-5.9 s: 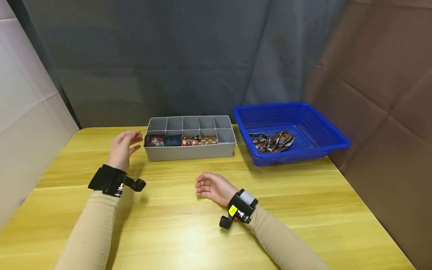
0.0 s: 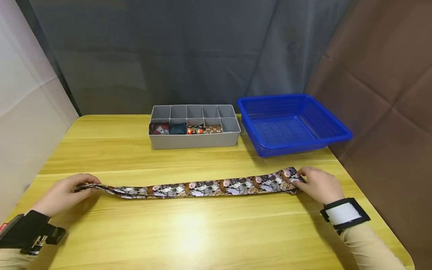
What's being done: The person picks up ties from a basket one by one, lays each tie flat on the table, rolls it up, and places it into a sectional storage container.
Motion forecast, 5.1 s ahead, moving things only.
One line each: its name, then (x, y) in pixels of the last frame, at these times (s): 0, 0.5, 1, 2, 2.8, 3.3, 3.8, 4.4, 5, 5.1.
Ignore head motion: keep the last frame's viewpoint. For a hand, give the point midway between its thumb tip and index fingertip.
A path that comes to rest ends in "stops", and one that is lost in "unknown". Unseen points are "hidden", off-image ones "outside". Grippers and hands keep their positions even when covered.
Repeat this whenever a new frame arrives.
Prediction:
multicolored animal-print tie: (197, 189) (197, 189) (188, 190) (197, 184) (198, 183) (213, 181) (214, 180) (226, 181) (229, 181) (230, 181)
left hand: (102, 187) (103, 188) (94, 191) (90, 189) (88, 187) (116, 187) (119, 184) (117, 181) (123, 165) (127, 163)
right hand: (301, 179) (314, 184) (294, 184) (303, 166) (305, 177) (315, 173) (293, 161) (151, 191) (136, 192) (141, 188)

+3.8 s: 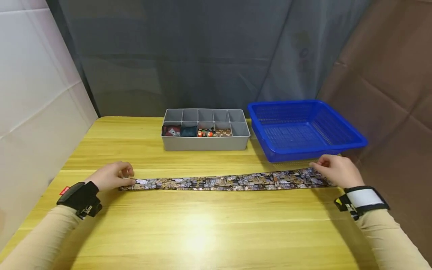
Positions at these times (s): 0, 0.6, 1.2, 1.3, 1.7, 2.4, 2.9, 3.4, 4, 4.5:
multicolored animal-print tie: (227, 182) (239, 183) (242, 184) (243, 184) (247, 184) (247, 183) (252, 183) (263, 182) (260, 181) (249, 182)
left hand: (137, 179) (136, 177) (142, 163) (145, 161) (163, 172) (154, 185) (165, 173) (183, 177) (180, 185) (165, 182)
right hand: (309, 167) (167, 189) (153, 188) (158, 185) (165, 179) (168, 189) (173, 188) (196, 181) (195, 190) (182, 191)

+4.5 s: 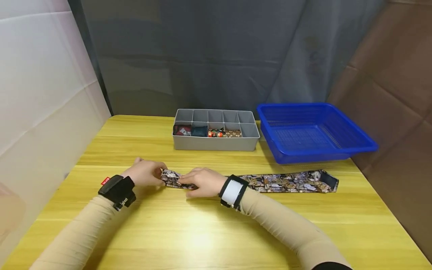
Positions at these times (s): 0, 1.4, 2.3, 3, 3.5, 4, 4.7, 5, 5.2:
multicolored animal-print tie: (252, 182) (254, 180) (243, 179) (247, 176) (241, 176) (229, 175) (192, 176) (210, 179) (218, 180)
left hand: (170, 179) (182, 176) (169, 165) (195, 179) (193, 174) (174, 173) (188, 174) (191, 178) (191, 178)
right hand: (186, 188) (194, 185) (181, 183) (208, 183) (203, 185) (191, 185) (200, 185) (228, 182) (246, 179)

